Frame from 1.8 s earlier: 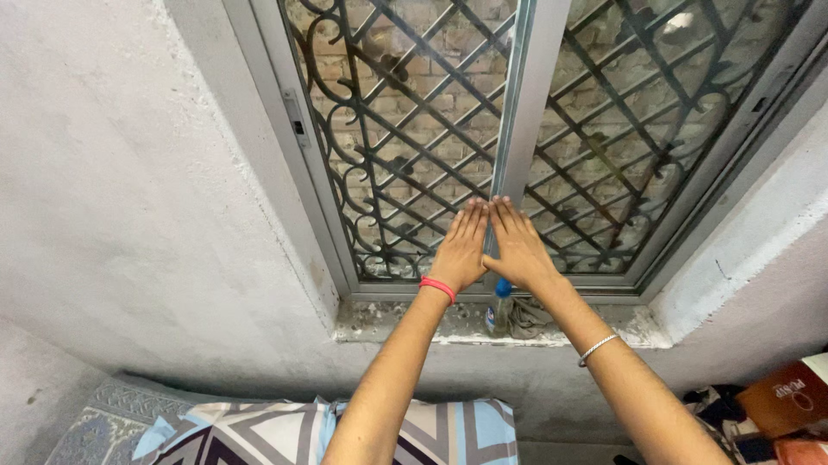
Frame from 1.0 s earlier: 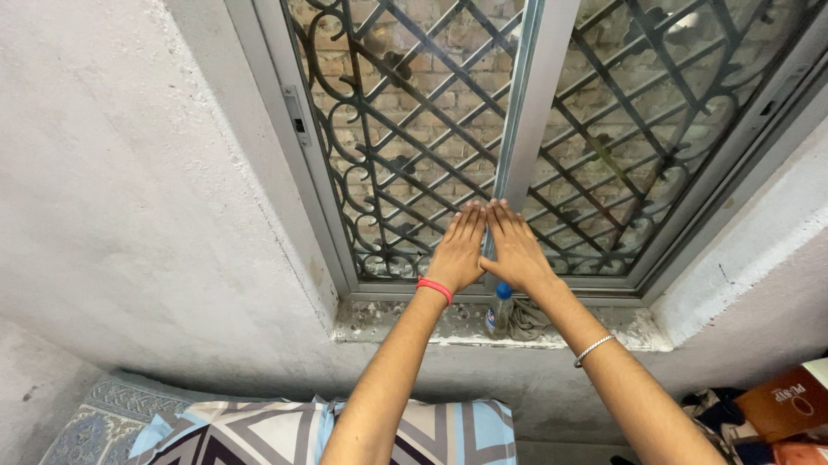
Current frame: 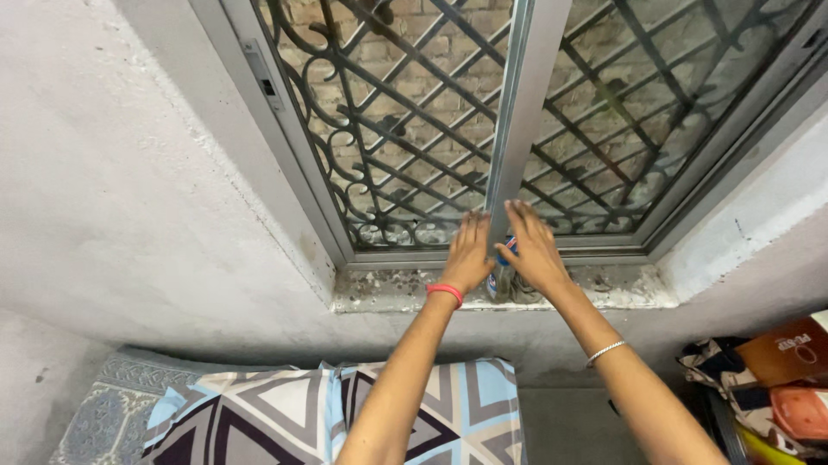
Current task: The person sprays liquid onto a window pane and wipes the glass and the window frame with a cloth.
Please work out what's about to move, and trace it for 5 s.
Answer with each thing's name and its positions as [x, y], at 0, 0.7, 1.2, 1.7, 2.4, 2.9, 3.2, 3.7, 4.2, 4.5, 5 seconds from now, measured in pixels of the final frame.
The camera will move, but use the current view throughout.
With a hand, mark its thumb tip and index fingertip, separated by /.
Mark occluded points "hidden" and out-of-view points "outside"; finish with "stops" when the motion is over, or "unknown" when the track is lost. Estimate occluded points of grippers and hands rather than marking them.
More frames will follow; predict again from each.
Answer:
spray bottle with blue trigger head: [502, 269] [509, 264] [501, 253] [484, 214] outside outside outside outside outside outside outside
left hand: [490, 261]/[482, 214] [506, 279]/[500, 252] [499, 283]/[481, 245] [495, 227]/[489, 208] outside outside outside outside outside outside outside
right hand: [498, 248]/[511, 201] [501, 267]/[503, 247] [487, 247]/[497, 237] [463, 202]/[464, 181] outside outside outside outside outside outside outside

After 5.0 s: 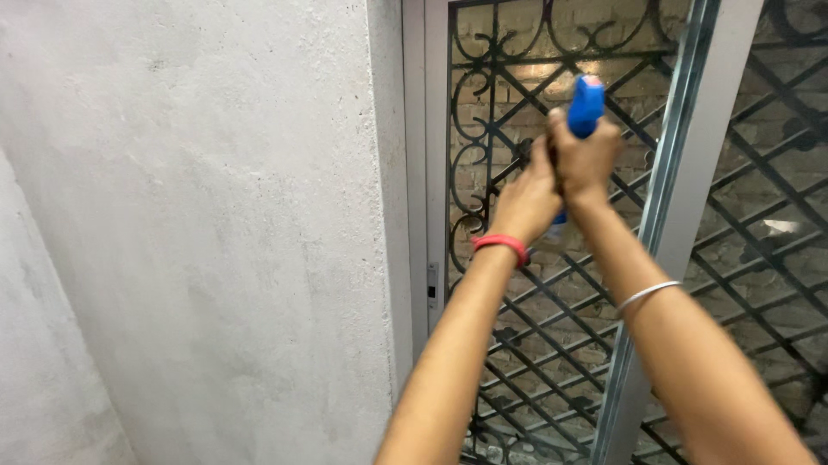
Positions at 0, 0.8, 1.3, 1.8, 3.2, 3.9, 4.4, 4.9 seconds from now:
spray bottle with blue trigger head: [571, 161] [529, 225] [615, 258] [526, 284] [578, 368] [489, 395] [550, 427] outside
left hand: [549, 190]/[539, 132] [513, 247]/[505, 194] [588, 280]/[591, 230] [511, 300]/[505, 250] [562, 375]/[558, 334] [481, 399]/[464, 361] [541, 439]/[529, 398] outside/[586, 452]
right hand: [556, 110]/[563, 131] [515, 179]/[526, 190] [609, 215]/[618, 227] [518, 244]/[527, 260] [571, 327]/[578, 344] [468, 358]/[477, 364] [534, 389]/[545, 407] [596, 445]/[601, 463]

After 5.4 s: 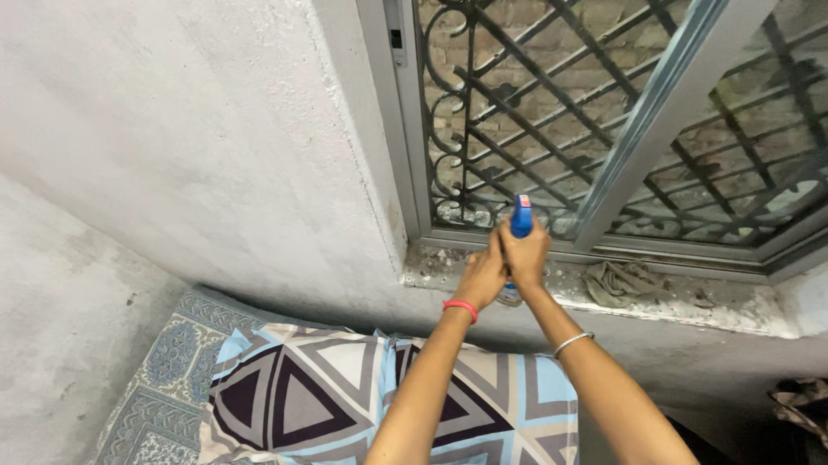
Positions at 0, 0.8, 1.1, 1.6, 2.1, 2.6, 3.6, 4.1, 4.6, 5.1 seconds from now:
spray bottle with blue trigger head: [515, 256] [504, 291] [556, 295] [547, 305] [553, 300] [631, 302] [756, 311] [769, 294] [704, 276] [692, 249]
left hand: [504, 264]/[495, 223] [497, 296]/[487, 255] [548, 298]/[545, 262] [543, 307]/[538, 271] [546, 308]/[535, 263] [620, 309]/[618, 268] [738, 318]/[749, 277] [746, 296]/[762, 256] [693, 282]/[684, 237] [677, 259]/[672, 214]
right hand: [504, 218]/[513, 221] [491, 250]/[503, 258] [553, 252]/[561, 267] [543, 262]/[555, 271] [541, 265]/[553, 259] [633, 258]/[632, 275] [776, 268]/[763, 288] [792, 247]/[780, 266] [705, 230]/[702, 252] [691, 201]/[691, 220]

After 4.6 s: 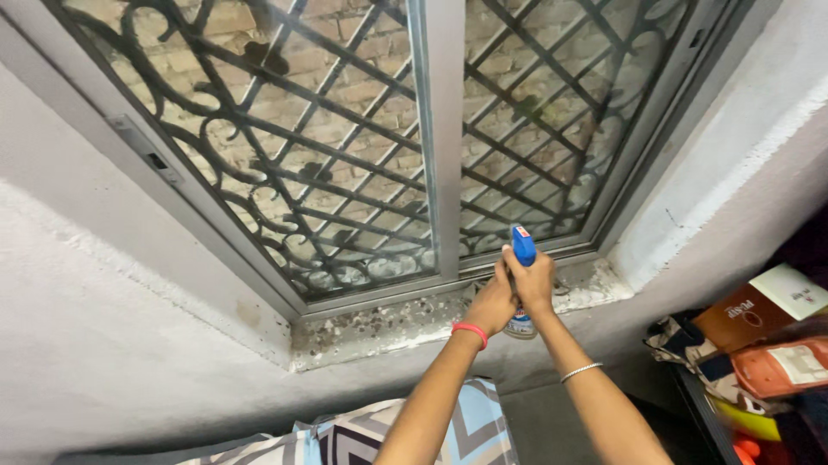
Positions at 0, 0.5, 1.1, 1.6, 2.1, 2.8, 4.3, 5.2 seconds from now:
spray bottle with blue trigger head: [521, 287] [501, 269] [522, 251] [559, 257] [609, 258] [651, 247] [822, 58] [674, 45]
left hand: [516, 294]/[500, 256] [494, 281]/[479, 242] [516, 258]/[505, 216] [548, 260]/[542, 219] [601, 270]/[595, 219] [633, 256]/[643, 204] [798, 85]/outside [682, 54]/outside
right hand: [507, 249]/[514, 266] [482, 230]/[492, 244] [511, 206]/[520, 227] [553, 205]/[560, 228] [615, 204]/[616, 227] [668, 188]/[663, 213] outside outside

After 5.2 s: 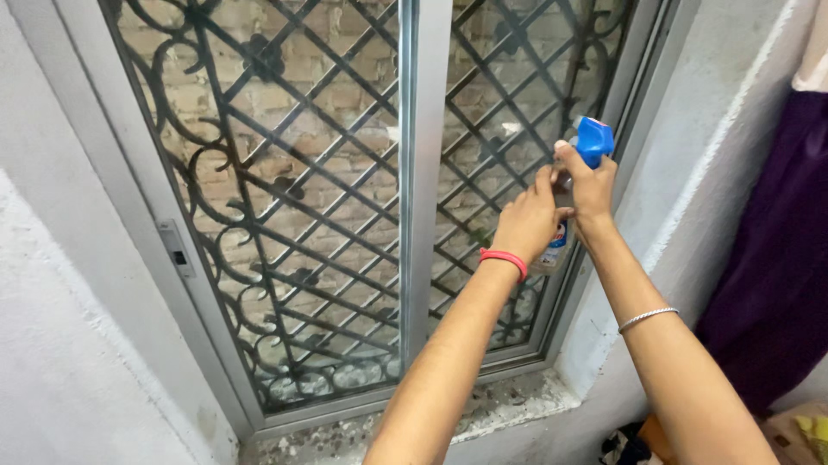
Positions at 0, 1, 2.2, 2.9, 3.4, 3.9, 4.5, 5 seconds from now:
spray bottle with blue trigger head: [565, 207] [494, 245] [479, 305] [485, 309] [523, 292] [535, 255] [524, 82] [608, 24]
left hand: [571, 212]/[545, 168] [500, 246]/[475, 208] [488, 294]/[472, 256] [495, 292]/[479, 258] [533, 278]/[518, 249] [548, 239]/[535, 209] [548, 60]/[523, 38] outside
right hand: [562, 147]/[564, 155] [479, 195]/[481, 205] [463, 273]/[465, 273] [473, 273]/[473, 275] [517, 255]/[516, 258] [538, 211]/[531, 215] [554, 15]/[525, 35] outside

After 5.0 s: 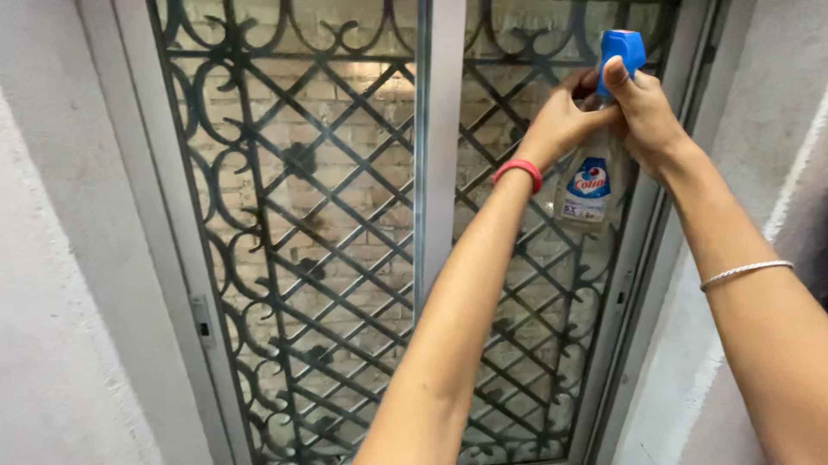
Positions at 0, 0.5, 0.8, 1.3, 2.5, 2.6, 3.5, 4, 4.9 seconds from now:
spray bottle with blue trigger head: [598, 142] [641, 162] [604, 191] [512, 244] [645, 261] [638, 287] outside outside outside
left hand: [624, 106]/[611, 73] [674, 128]/[656, 86] [627, 165]/[602, 149] [527, 219]/[506, 193] [669, 258]/[658, 202] [664, 280]/[652, 220] outside/[538, 436] outside outside
right hand: [621, 67]/[587, 87] [675, 93]/[633, 109] [627, 130]/[599, 150] [516, 189]/[505, 205] [670, 216]/[653, 222] [661, 236]/[646, 240] [541, 451]/[548, 437] outside/[561, 455] outside

